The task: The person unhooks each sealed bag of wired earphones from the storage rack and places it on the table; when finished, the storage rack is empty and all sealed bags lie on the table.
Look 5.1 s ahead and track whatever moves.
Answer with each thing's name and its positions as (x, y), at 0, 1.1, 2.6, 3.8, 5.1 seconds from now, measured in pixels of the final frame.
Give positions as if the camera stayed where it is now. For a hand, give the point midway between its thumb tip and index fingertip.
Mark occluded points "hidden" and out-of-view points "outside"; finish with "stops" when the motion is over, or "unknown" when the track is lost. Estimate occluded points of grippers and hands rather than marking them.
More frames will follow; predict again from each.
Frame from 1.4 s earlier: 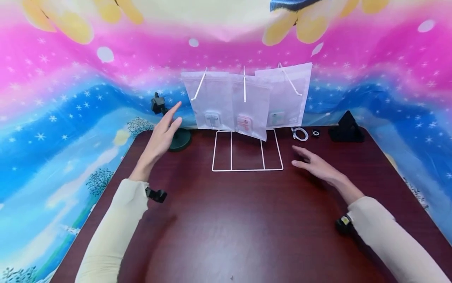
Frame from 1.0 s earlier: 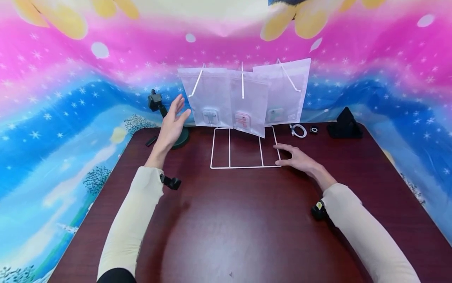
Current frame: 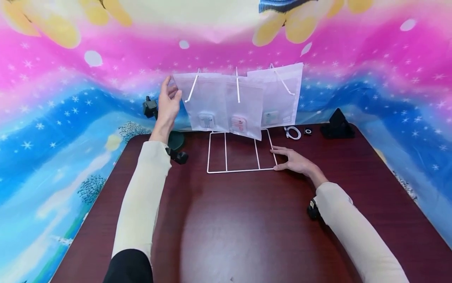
white bag with blue earphones: (203, 102) (195, 117) (192, 166) (211, 173) (213, 172)
left hand: (173, 83) (170, 90) (167, 132) (190, 145) (196, 136)

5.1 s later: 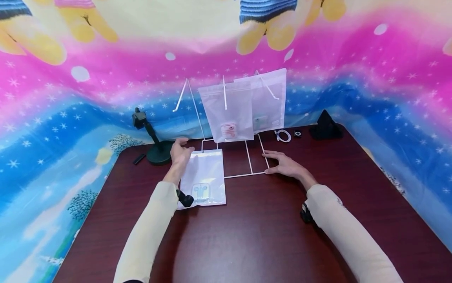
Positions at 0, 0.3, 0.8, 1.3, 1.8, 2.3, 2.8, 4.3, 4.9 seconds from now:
white bag with pink earphones: (227, 112) (227, 112) (227, 112) (228, 112) (226, 118) (225, 124) (224, 140) (156, 168) (141, 183)
left hand: (187, 144) (198, 146) (199, 138) (203, 99) (202, 96) (199, 102) (198, 112) (127, 145) (113, 157)

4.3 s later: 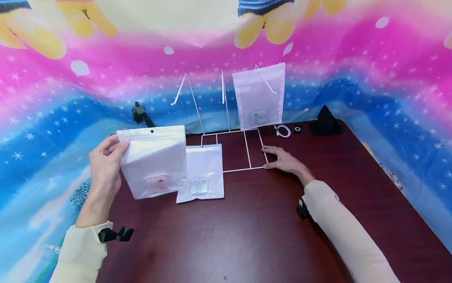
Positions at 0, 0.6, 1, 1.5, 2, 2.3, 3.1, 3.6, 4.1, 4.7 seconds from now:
white bag with pink earphones: (154, 160) (140, 175) (145, 181) (151, 187) stops
left hand: (126, 137) (113, 150) (120, 154) (130, 164) (131, 165) (131, 149) (196, 142) (198, 146) (199, 148) (200, 148)

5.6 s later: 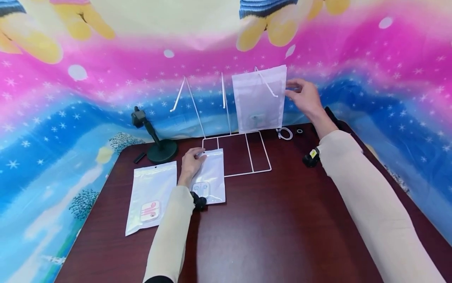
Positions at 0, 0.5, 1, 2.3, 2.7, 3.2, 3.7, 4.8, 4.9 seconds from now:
white bag with green earphones: (259, 100) (263, 101) (266, 110) (275, 140) (265, 157) (262, 165) (260, 169) stops
right hand: (281, 86) (277, 84) (284, 83) (295, 110) (281, 132) (276, 139) (271, 142) (283, 130) (286, 125)

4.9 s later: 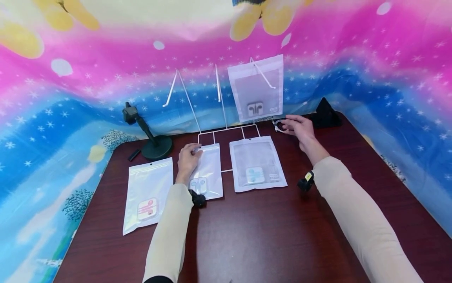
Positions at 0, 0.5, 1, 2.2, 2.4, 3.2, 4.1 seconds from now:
white bag with black earphones: (256, 89) (256, 89) (255, 91) (268, 108) (271, 114) (282, 127) (321, 153)
right hand: (282, 118) (286, 79) (279, 68) (288, 77) (292, 80) (308, 90) (339, 118)

